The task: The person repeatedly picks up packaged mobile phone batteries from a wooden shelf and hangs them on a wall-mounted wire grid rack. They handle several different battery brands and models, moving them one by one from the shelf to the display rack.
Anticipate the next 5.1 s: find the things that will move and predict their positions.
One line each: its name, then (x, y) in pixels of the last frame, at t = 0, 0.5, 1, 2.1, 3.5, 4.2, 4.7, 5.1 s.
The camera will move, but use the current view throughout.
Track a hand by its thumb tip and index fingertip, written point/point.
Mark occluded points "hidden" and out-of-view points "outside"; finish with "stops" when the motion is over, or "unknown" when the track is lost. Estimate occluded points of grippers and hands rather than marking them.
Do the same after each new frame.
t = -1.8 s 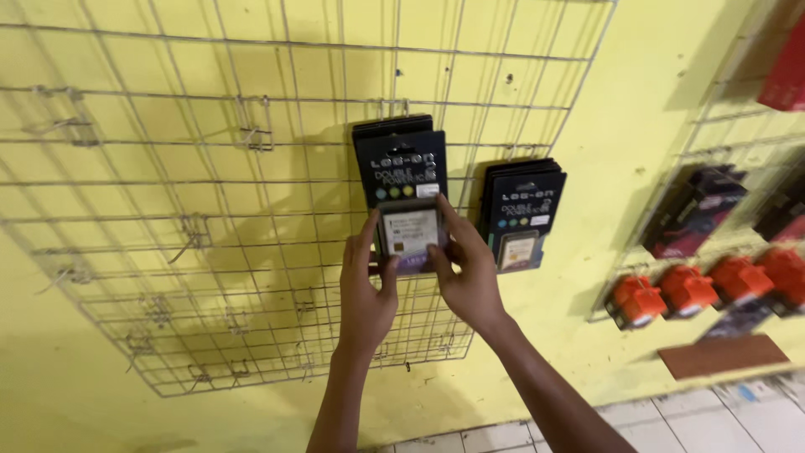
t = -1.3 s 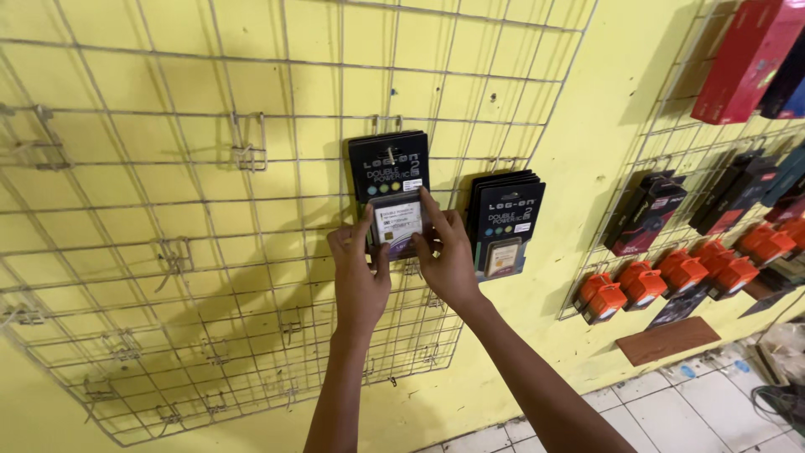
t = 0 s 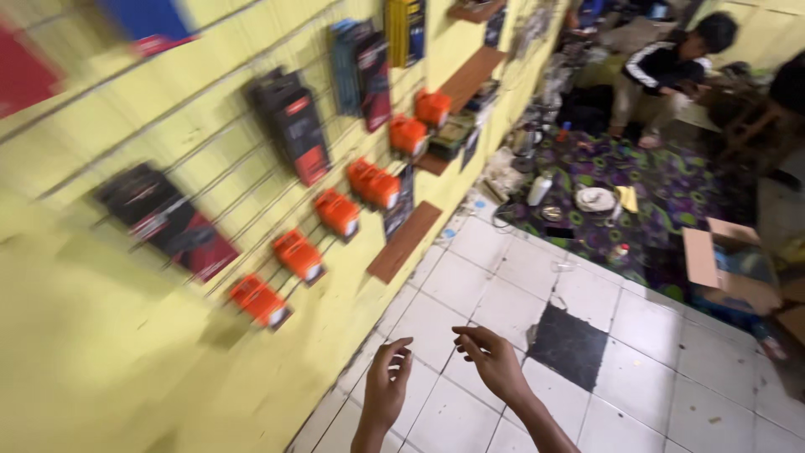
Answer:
black Log-On battery pack: hidden hidden hidden (483, 110) (471, 204) (418, 428) outside outside
left hand: (410, 355)/(411, 339) (477, 234)/(465, 217) (482, 157)/(469, 137) (476, 110)/(470, 116) (490, 220)/(482, 219) (461, 427)/(447, 432) outside outside
right hand: (464, 337)/(455, 331) (535, 249)/(528, 245) (527, 167)/(521, 166) (485, 109)/(488, 112) (492, 197)/(482, 198) (431, 393)/(426, 394) outside outside

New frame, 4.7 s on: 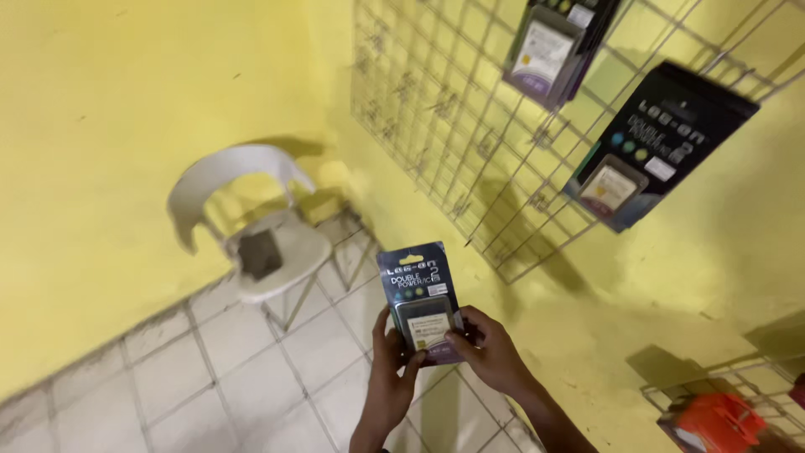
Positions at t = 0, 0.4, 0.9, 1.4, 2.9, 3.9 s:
black Log-On battery pack: (421, 305) (481, 142) (535, 75) (562, 51) hidden hidden
left hand: (421, 362)/(389, 314) (438, 179)/(435, 124) (473, 110)/(486, 43) (496, 88)/(510, 10) outside outside
right hand: (449, 335)/(452, 331) (479, 185)/(487, 179) (515, 124)/(536, 112) (543, 92)/(556, 94) outside outside

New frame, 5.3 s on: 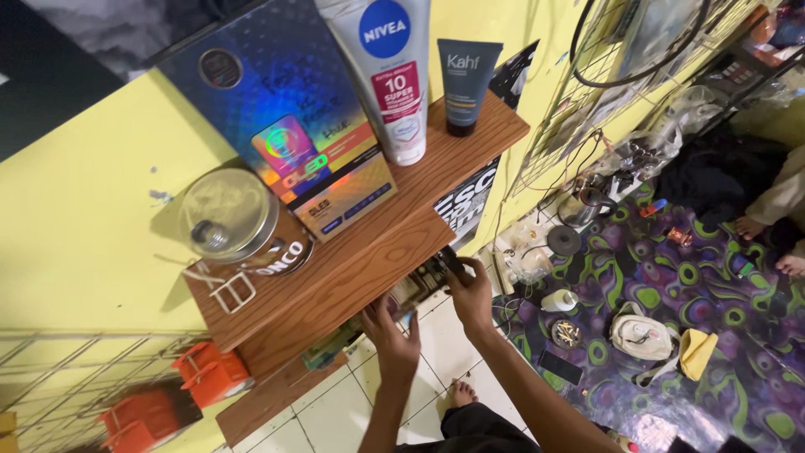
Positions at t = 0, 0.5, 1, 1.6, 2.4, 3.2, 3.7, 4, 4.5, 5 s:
black Log-On battery pack: (421, 282) (309, 445) outside outside hidden hidden hidden hidden hidden hidden
left hand: (416, 314)/(387, 290) (330, 452)/(327, 432) outside outside outside unknown
right hand: (449, 275)/(455, 263) (358, 375)/(351, 345) outside outside outside outside outside outside outside outside

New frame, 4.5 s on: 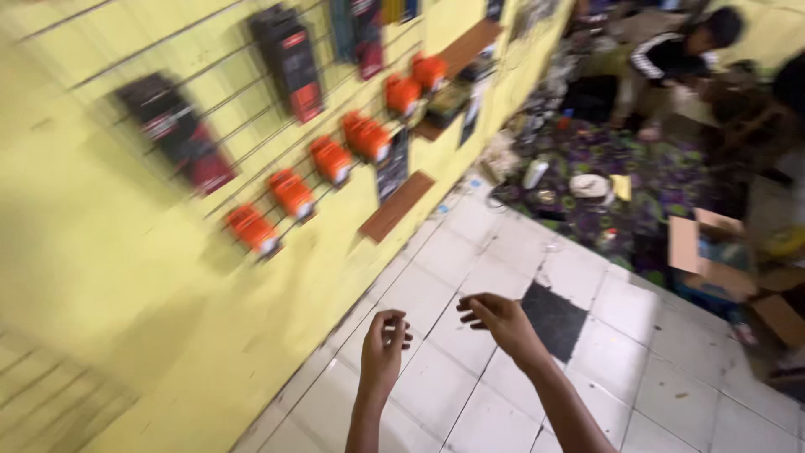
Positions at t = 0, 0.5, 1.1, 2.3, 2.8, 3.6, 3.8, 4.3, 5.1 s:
black Log-On battery pack: hidden hidden hidden (499, 79) (515, 82) (544, 204) (541, 237) (441, 375) outside
left hand: (401, 324)/(404, 319) (507, 225)/(511, 226) (531, 122)/(531, 122) (510, 76)/(489, 74) (542, 89)/(519, 87) (560, 214)/(544, 221) (559, 245)/(541, 254) (468, 383)/(452, 392) outside
right hand: (473, 301)/(463, 302) (579, 246)/(566, 249) (583, 133)/(573, 140) (505, 78)/(505, 70) (532, 80)/(527, 72) (529, 177)/(514, 177) (524, 211)/(502, 212) (433, 351)/(404, 360) outside/(100, 434)

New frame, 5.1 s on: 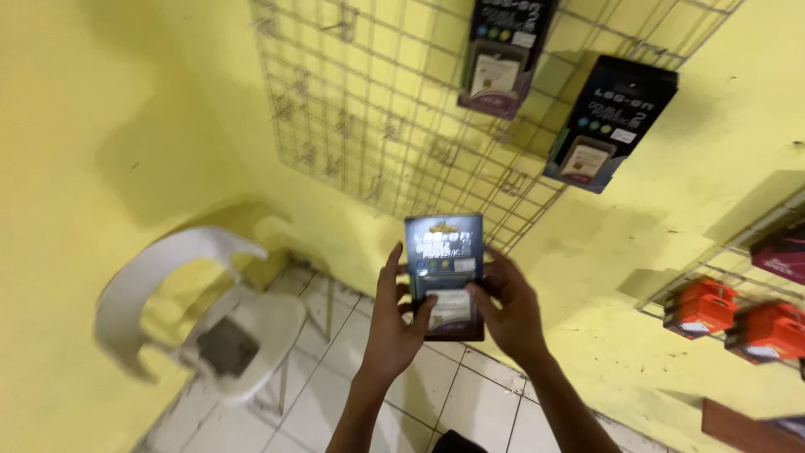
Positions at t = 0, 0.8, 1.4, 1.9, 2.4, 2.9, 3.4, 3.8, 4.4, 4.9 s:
black Log-On battery pack: (445, 277) (564, 137) (547, 103) stops
left hand: (434, 301)/(398, 244) (470, 98)/(461, 21) (483, 219)/(489, 191) outside outside outside outside outside outside outside
right hand: (472, 287)/(482, 247) (519, 92)/(557, 39) (558, 281)/(598, 261) outside outside outside outside outside outside outside

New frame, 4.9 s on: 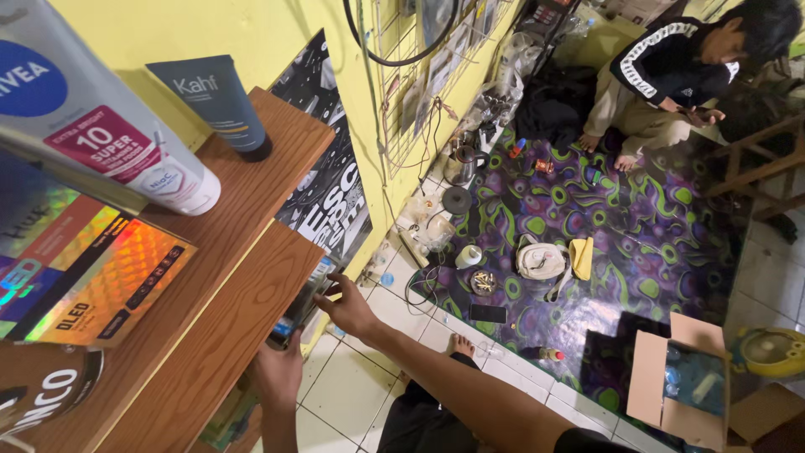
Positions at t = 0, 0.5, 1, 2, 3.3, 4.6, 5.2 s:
blue and white ASUS battery pack: (303, 302) (350, 323) (434, 382) outside hidden hidden hidden
left hand: (300, 329)/(253, 323) (372, 365)/(346, 374) (425, 414)/(419, 397) outside unknown
right hand: (314, 297)/(328, 276) (367, 321)/(371, 305) (456, 382)/(447, 362) outside unknown

